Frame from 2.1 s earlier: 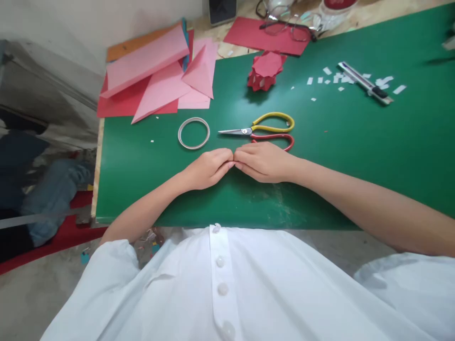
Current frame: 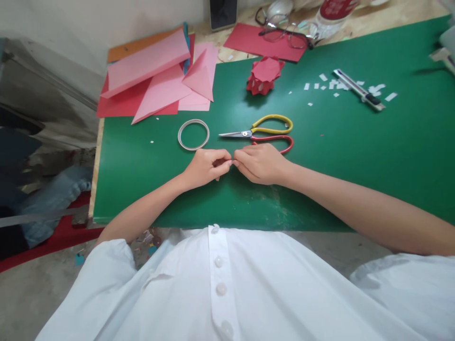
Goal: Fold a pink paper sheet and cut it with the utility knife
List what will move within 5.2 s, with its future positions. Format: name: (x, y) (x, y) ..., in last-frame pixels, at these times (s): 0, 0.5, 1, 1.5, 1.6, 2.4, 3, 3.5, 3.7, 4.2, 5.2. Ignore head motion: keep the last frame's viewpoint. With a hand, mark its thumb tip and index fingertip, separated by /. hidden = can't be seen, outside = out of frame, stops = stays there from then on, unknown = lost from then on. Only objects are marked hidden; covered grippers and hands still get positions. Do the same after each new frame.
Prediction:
thin pink paper strip: (232, 162) (231, 161) (232, 162) (234, 165) (234, 165) (234, 165) (234, 162) (235, 158) (235, 152) (237, 162) (233, 164)
left hand: (231, 162)/(227, 168) (228, 161)/(226, 167) (228, 160)/(228, 167) (232, 165)/(224, 173) (232, 166)/(223, 173) (231, 166)/(226, 173) (230, 162)/(229, 170) (234, 160)/(231, 167) (232, 156)/(233, 162) (235, 167)/(236, 174) (234, 162)/(232, 170)

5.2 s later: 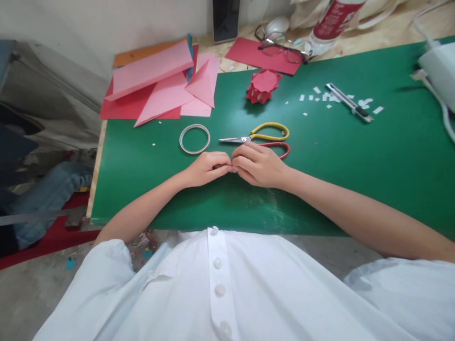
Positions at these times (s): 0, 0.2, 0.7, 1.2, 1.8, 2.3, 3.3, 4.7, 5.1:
thin pink paper strip: (232, 169) (232, 169) (234, 168) (237, 165) (238, 163) (235, 162) (270, 67) (267, 68) (268, 70)
left hand: (234, 167)/(231, 174) (234, 168)/(229, 175) (235, 167)/(228, 173) (236, 167)/(235, 174) (236, 167)/(235, 174) (236, 164)/(235, 169) (254, 105)/(248, 61) (262, 96)/(266, 62) (262, 95)/(262, 84)
right hand: (233, 165)/(233, 167) (232, 166)/(233, 169) (236, 163)/(237, 169) (267, 124)/(267, 129) (296, 105)/(299, 91) (235, 163)/(233, 159) (273, 68)/(269, 69) (273, 67)/(281, 72) (270, 67)/(276, 74)

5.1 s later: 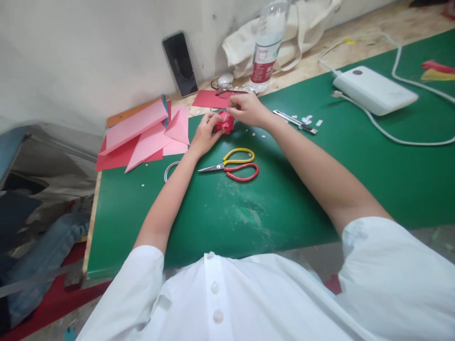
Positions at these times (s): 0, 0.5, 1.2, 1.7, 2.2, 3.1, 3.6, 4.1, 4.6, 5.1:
thin pink paper strip: (224, 112) (224, 113) (223, 113) (302, 65) (295, 68) stops
red paper lantern: (225, 122) (223, 123) (229, 117) (300, 74) (295, 77) stops
white tape roll: (173, 173) (173, 173) (173, 173) (173, 173) (168, 177) (118, 147) (127, 150) (127, 150) (129, 113) (192, 101)
left hand: (225, 129)/(223, 121) (225, 129)/(222, 114) (222, 125)/(208, 104) (207, 114)/(210, 118) (177, 187)/(174, 184) (131, 164)/(133, 164) (135, 163)/(136, 165) (136, 164)/(137, 166) (148, 141)/(151, 140) (197, 120)/(201, 125)
right hand: (224, 110)/(231, 113) (224, 112)/(228, 112) (227, 125)/(231, 108) (290, 82)/(305, 64) (236, 107)/(234, 99) (191, 94)/(196, 90) (189, 95)/(196, 92) (191, 94)/(196, 92) (191, 94)/(194, 92) (191, 90)/(195, 87)

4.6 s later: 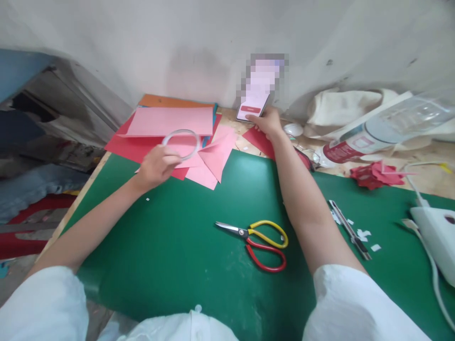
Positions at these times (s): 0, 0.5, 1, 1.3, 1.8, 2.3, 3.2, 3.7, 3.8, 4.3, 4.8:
white tape roll: (181, 145) (254, 154) (257, 147) stops
scissors with red and yellow handles: (255, 238) (255, 238) (255, 238) (253, 226) (257, 170) (262, 164) (268, 169) stops
pink paper sheet: (172, 121) (172, 121) (172, 121) (172, 121) (172, 121) (171, 119) (221, 146) (191, 138) (187, 137) (181, 139) (178, 132)
pink paper sheet with diagonal crease: (199, 155) (199, 155) (180, 154) (181, 154) (179, 153) (178, 151) (182, 153) (159, 159) (157, 159) (152, 153) (146, 147)
left hand: (179, 163)/(183, 164) (242, 159)/(241, 163) (170, 176)/(174, 157) (168, 168)/(175, 155) (163, 161)/(166, 154) (146, 145)/(151, 139) (164, 170)/(162, 151) (153, 160)/(156, 153) (153, 160)/(157, 154) (159, 166)/(159, 166) (129, 150)/(139, 145)
right hand: (246, 117)/(250, 117) (250, 115)/(255, 113) (237, 240)/(226, 221) (250, 236)/(231, 230) (255, 179)/(247, 178) (259, 172)/(252, 170) (252, 177)/(243, 169) (182, 178)/(170, 172) (177, 178)/(167, 172) (173, 177)/(165, 170) (185, 170)/(173, 165)

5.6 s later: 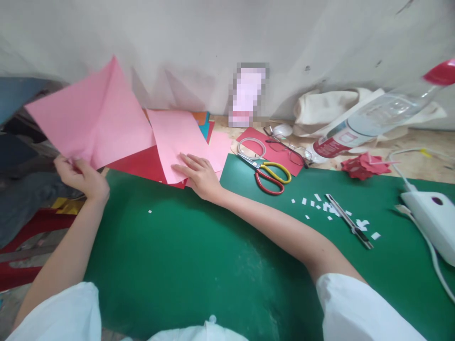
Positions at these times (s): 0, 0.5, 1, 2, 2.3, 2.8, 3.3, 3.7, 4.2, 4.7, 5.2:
pink paper sheet with diagonal crease: (92, 118) (155, 153) (242, 223) (254, 253) (257, 247) (252, 261) (251, 243) (250, 237) stops
left hand: (105, 149)/(110, 155) (128, 169)/(127, 177) (193, 210)/(200, 212) (196, 259)/(221, 255) (203, 276)/(224, 268) (210, 262)/(220, 260) (215, 259)/(206, 268) (207, 245)/(210, 214) (217, 273)/(234, 255) (218, 273)/(233, 251) (216, 270)/(232, 250)

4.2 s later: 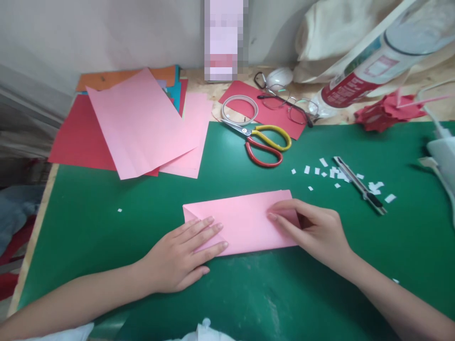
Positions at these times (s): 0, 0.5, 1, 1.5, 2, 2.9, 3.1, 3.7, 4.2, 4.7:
left hand: (208, 265)/(225, 243) (208, 265)/(224, 239) (206, 262)/(223, 238) (208, 268)/(222, 236) (211, 280)/(223, 235) (207, 276)/(226, 242) (208, 277)/(226, 242) (207, 276)/(224, 241) (209, 280)/(226, 239) (207, 294)/(228, 247)
right hand: (275, 211)/(273, 213) (274, 212)/(271, 212) (276, 211)/(273, 216) (280, 210)/(278, 210) (264, 232)/(256, 227) (252, 246)/(240, 234) (251, 245)/(242, 232) (251, 245)/(241, 229) (254, 255)/(238, 245) (247, 267)/(232, 251)

